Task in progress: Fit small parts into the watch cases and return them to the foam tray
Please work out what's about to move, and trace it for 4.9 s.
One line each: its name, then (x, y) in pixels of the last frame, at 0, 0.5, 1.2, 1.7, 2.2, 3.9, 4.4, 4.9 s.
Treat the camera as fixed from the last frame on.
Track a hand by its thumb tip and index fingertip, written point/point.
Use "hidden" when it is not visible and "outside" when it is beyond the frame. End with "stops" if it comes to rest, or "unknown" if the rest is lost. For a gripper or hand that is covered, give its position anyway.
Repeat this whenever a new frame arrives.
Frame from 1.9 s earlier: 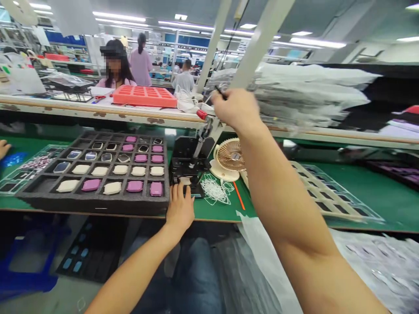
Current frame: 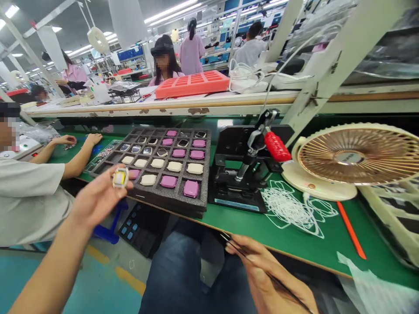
black tweezers: (265, 271) (248, 307) (247, 302) (239, 302) (242, 308) hidden hidden outside
white watch case: (120, 178) (201, 251) (204, 252) (202, 251) (206, 254) (203, 287) (209, 270) (233, 275)
left hand: (119, 176)/(127, 168) (209, 251)/(207, 239) (212, 252)/(211, 238) (210, 249)/(209, 236) (214, 253)/(213, 239) (196, 275)/(205, 270) (203, 269)/(212, 266) (229, 256)/(236, 260)
right hand: (248, 266)/(249, 260) (218, 277)/(214, 265) (220, 274)/(217, 264) (218, 277)/(211, 266) (222, 281)/(219, 272) unknown

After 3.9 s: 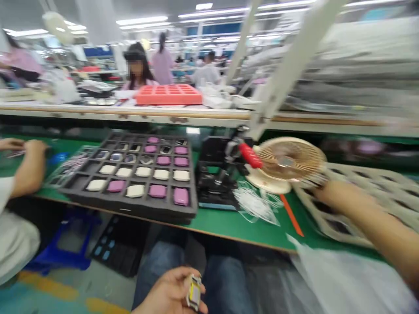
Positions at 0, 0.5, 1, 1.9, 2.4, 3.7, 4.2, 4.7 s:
black tweezers: hidden hidden (378, 260) (280, 303) (279, 302) hidden outside hidden
white watch case: (194, 292) (196, 272) (221, 271) (240, 275) (241, 280) outside outside outside
small dark watch part: hidden hidden (332, 242) (251, 293) (251, 294) hidden hidden hidden
left hand: (187, 282)/(194, 273) (192, 273)/(198, 267) (216, 255)/(221, 257) (241, 282)/(229, 261) (243, 291)/(232, 277) (272, 313)/(270, 300) outside outside

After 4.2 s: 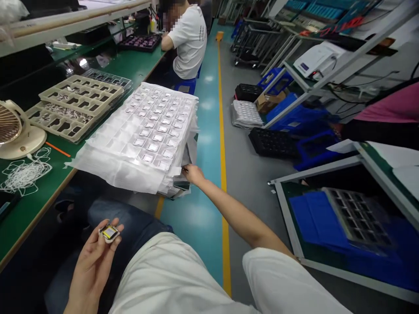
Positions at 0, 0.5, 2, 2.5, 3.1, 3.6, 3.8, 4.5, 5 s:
black tweezers: (185, 168) hidden (82, 220) (64, 245) (62, 253) (62, 247) (59, 250) (60, 249) (54, 248)
white watch case: (109, 233) (126, 243) (50, 257) (40, 256) (35, 257) (38, 259) (36, 261) (41, 262) (35, 269)
white watch back cover: hidden hidden (60, 237) (46, 250) (37, 254) (39, 257) (37, 259) (41, 261) (35, 267)
left hand: (105, 231)/(107, 221) (122, 239)/(122, 229) (47, 264)/(48, 245) (39, 262)/(40, 247) (25, 264)/(32, 249) (16, 271)/(27, 257) (17, 272)/(26, 259) (35, 266)/(30, 258) (28, 275)/(26, 264)

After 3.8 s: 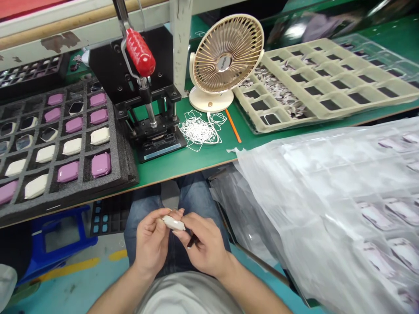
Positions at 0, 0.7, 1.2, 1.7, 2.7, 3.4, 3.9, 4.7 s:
black tweezers: (192, 239) (191, 237) (191, 234) (189, 236) (194, 241) (192, 208) (189, 234) (189, 199)
white watch case: (173, 223) (175, 230) (174, 235) (175, 231) (172, 230) (174, 215) (172, 229) (174, 206)
white watch back cover: (174, 222) (176, 228) (174, 234) (175, 229) (172, 230) (175, 214) (173, 228) (175, 205)
left hand: (163, 220)/(167, 211) (169, 225)/(174, 220) (168, 235)/(174, 227) (174, 232)/(173, 222) (170, 238)/(178, 221) (173, 226)/(169, 196) (174, 234)/(172, 220) (170, 212)/(178, 206)
right hand: (178, 230)/(173, 226) (179, 219)/(182, 237) (176, 226)/(179, 243) (178, 221)/(176, 238) (176, 231)/(168, 223) (179, 206)/(182, 224) (174, 213)/(175, 241) (177, 200)/(182, 211)

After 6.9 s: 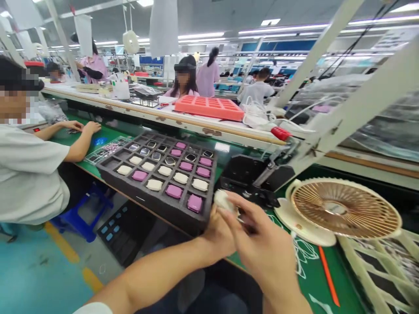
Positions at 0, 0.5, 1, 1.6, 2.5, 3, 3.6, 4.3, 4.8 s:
black tweezers: (246, 225) (228, 179) (211, 134) (305, 122) hidden hidden (259, 294) outside outside
red-handled press lever: (282, 133) (282, 133) (282, 133) (296, 130) (288, 186) stops
white watch case: (224, 201) (122, 150) (125, 154) stops
white watch case: (134, 147) (134, 147) (134, 147) (134, 147) (134, 147) (135, 146) (168, 220) (200, 260) (205, 269)
right hand: (221, 208)/(226, 196) (120, 153)/(125, 149) (196, 130)/(196, 134) (289, 129)/(290, 117) unknown

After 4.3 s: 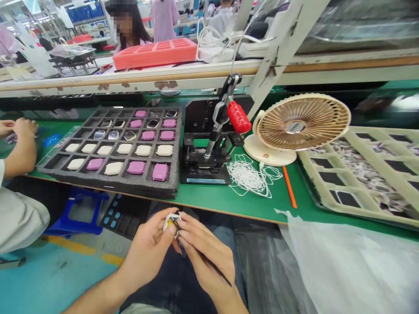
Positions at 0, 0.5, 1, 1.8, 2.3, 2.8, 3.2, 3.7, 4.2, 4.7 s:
black tweezers: (208, 263) (214, 259) (273, 191) outside (389, 176) outside (401, 180) (384, 179) (388, 185) (413, 186)
white watch case: (172, 224) (177, 230) (185, 235) (208, 267) (183, 263) (204, 258) (205, 259) (206, 261) (205, 265) (205, 260)
left hand: (178, 224)/(179, 211) (178, 221)/(184, 215) (185, 230)/(191, 222) (209, 259)/(217, 254) (180, 255)/(185, 241) (200, 244)/(205, 239) (202, 245)/(207, 241) (204, 249)/(208, 244) (202, 249)/(208, 247) (203, 247)/(208, 243)
right hand: (186, 242)/(180, 235) (191, 242)/(190, 239) (264, 179)/(262, 176) (408, 218)/(394, 212) (371, 184)/(389, 182) (411, 180)/(415, 177) (395, 182)/(393, 179) (371, 189)/(392, 186) (394, 203)/(379, 195) (399, 188)/(401, 192)

